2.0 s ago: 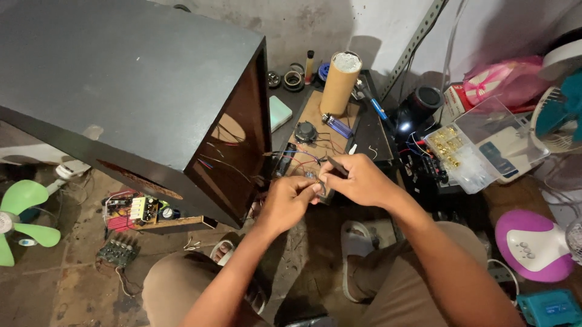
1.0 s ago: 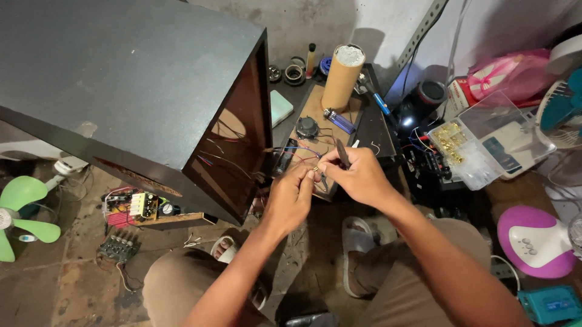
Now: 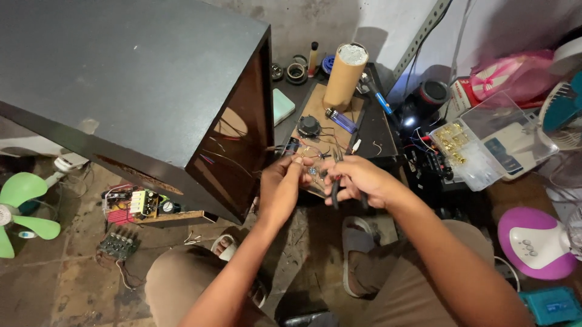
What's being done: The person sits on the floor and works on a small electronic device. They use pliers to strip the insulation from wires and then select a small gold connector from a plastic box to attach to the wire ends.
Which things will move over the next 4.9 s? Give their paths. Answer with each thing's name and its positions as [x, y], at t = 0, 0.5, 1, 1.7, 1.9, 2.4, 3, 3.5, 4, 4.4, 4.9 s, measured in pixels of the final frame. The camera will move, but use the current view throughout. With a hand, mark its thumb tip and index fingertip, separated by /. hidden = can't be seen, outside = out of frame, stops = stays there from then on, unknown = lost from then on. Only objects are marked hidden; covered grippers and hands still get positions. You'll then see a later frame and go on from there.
black-handled pliers: [340, 171] [344, 165] [335, 161] [329, 169] [329, 169] [327, 166] [327, 168] [390, 139] [387, 139] stops
small gold connector: [303, 154] [298, 151] [298, 151] [297, 151] [297, 151] [297, 150] [299, 150] [370, 131] hidden hidden hidden
small gold connector: [306, 150] [302, 146] [301, 147] [301, 147] [301, 147] [301, 144] [303, 145] [374, 127] hidden hidden hidden
left hand: [299, 160]/[312, 162] [295, 158]/[308, 160] [295, 160]/[308, 162] [296, 159]/[309, 163] [296, 160]/[309, 164] [295, 155]/[311, 162] [297, 153]/[311, 164] [342, 130]/[344, 127] [360, 124]/[362, 123] [368, 130]/[365, 127] [367, 133]/[369, 133]
right hand: [327, 170]/[319, 167] [337, 166]/[323, 159] [332, 172]/[322, 172] [325, 171]/[318, 158] [324, 171]/[317, 160] [321, 170]/[316, 162] [323, 171]/[321, 170] [384, 143]/[394, 143] stops

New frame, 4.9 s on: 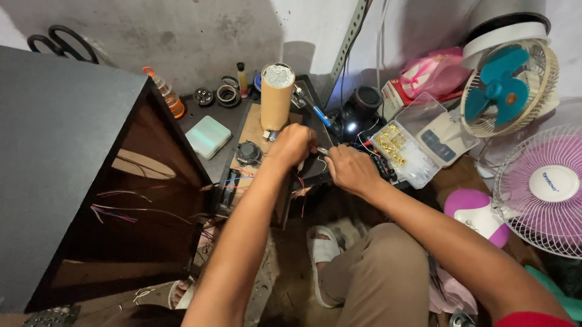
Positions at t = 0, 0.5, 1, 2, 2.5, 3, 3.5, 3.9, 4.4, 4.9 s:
black-handled pliers: [328, 153] [328, 154] [329, 152] [294, 186] [288, 190] [283, 195] [284, 193] [290, 196] stops
small gold connector: hidden hidden hidden [272, 173] [266, 180] [264, 182] [263, 181] [270, 184] [278, 184] [275, 186]
small gold connector: hidden hidden hidden [277, 171] [271, 178] [267, 180] [267, 178] [275, 180] [283, 181] [280, 183]
left hand: [310, 150]/[313, 149] [308, 150]/[313, 150] [312, 149]/[315, 148] [260, 178]/[274, 191] [258, 184]/[266, 200] [254, 185]/[266, 198] [252, 185]/[268, 195] [259, 191]/[268, 208] [267, 191]/[270, 208] [264, 191]/[267, 210]
right hand: [327, 161]/[335, 159] [328, 160]/[335, 158] [328, 159]/[335, 156] [295, 193]/[290, 203] [291, 200]/[289, 209] [283, 202]/[278, 221] [287, 200]/[278, 210] [284, 202]/[288, 215] [290, 204]/[299, 217] [289, 207]/[297, 221]

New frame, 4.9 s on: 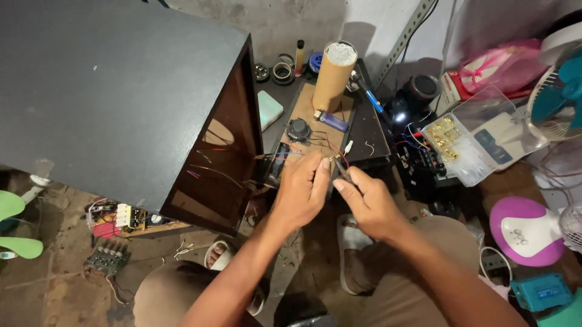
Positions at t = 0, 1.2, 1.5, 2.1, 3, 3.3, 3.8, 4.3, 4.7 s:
black-handled pliers: [345, 174] [346, 169] [344, 170] [407, 135] [351, 172] [350, 173] [349, 172] [345, 173] [343, 175]
small gold connector: [332, 158] [326, 153] [327, 155] [316, 161] [329, 161] stops
left hand: [324, 160]/[323, 179] [321, 156]/[321, 175] [322, 156]/[320, 175] [309, 163]/[313, 179] [322, 163]/[328, 178] stops
right hand: [341, 181]/[346, 195] [343, 173]/[335, 177] [342, 173]/[335, 177] [399, 136]/[389, 145] [348, 173]/[342, 182] [345, 173]/[341, 182] [345, 174]/[340, 182] [342, 177]/[337, 185] [341, 179]/[337, 186]

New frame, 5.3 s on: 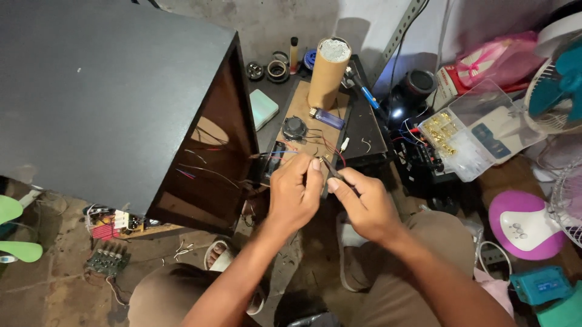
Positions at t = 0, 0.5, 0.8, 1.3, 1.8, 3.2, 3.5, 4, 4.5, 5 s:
black-handled pliers: [337, 176] [338, 171] [341, 171] [341, 170] [340, 171] [344, 169] [350, 164] [338, 169] [337, 174] [449, 110]
small gold connector: [320, 160] [324, 156] [328, 157] [327, 155] [326, 155] [331, 152] [330, 152] [324, 155] [318, 158] hidden
small gold connector: [326, 158] [330, 152] [334, 152] [333, 152] [331, 153] [337, 149] [334, 148] [329, 151] [324, 155] [343, 140]
left hand: [314, 161]/[317, 182] [315, 157]/[317, 178] [319, 159]/[321, 180] [319, 158]/[323, 176] [317, 158]/[318, 178] [323, 153]/[326, 177] [316, 152]/[328, 167] [318, 158]/[329, 171] [315, 165]/[323, 174] [293, 178]/[306, 162]
right hand: [334, 178]/[330, 192] [336, 174]/[327, 188] [338, 177]/[331, 195] [339, 177]/[340, 202] [338, 174]/[335, 189] [342, 174]/[336, 191] [345, 167]/[338, 180] [335, 174]/[331, 185] [335, 176]/[340, 184] [440, 116]/[438, 136]

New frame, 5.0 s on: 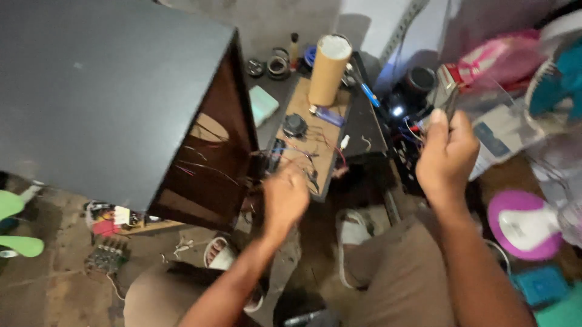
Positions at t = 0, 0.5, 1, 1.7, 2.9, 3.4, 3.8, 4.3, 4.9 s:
black-handled pliers: [449, 109] [370, 144] [340, 164] [378, 136] [370, 126] [359, 120] [361, 124] [364, 133] [364, 133]
small gold connector: hidden hidden hidden [311, 150] [318, 164] [333, 196] [322, 175] [321, 175] [342, 147]
small gold connector: [343, 138] [360, 125] [323, 138] [363, 118] hidden hidden hidden hidden hidden
left hand: [293, 176]/[306, 160] [303, 161]/[315, 178] [313, 165]/[325, 179] [306, 151]/[316, 166] [311, 164]/[322, 179] [329, 196]/[336, 213] [315, 178]/[327, 187] [320, 178]/[330, 189] [344, 245]/[333, 245]
right hand: [441, 115]/[439, 135] [363, 150]/[364, 161] [319, 168]/[318, 160] [368, 141]/[372, 153] [369, 133]/[377, 126] [358, 129]/[369, 123] [353, 126]/[348, 118] [326, 177]/[319, 176] [348, 148]/[344, 146]

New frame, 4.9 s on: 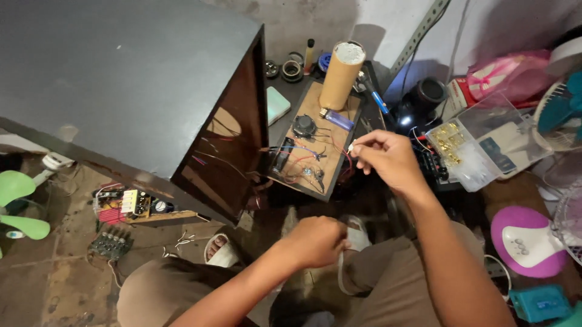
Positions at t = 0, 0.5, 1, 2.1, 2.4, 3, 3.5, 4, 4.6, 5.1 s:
thin black wire: [323, 137] [323, 137] [325, 137] [331, 140] [336, 157] [334, 159] [335, 162] [335, 163] [340, 164] [342, 158]
left hand: [346, 244]/[335, 244] [306, 223]/[296, 225] [302, 224]/[293, 225] [313, 170]/[312, 166] [316, 156]/[319, 157] [337, 165]/[338, 156] [329, 168]/[334, 163] [328, 171]/[332, 168] [330, 173]/[334, 172] [330, 166]/[332, 159]
right hand: [356, 149]/[353, 148] [360, 151]/[357, 146] [328, 154]/[336, 156] [336, 144]/[332, 140] [341, 166]/[337, 163] [335, 177]/[332, 170] [340, 161]/[333, 152] [339, 164]/[335, 167] [345, 158]/[342, 163] [347, 158]/[343, 161]

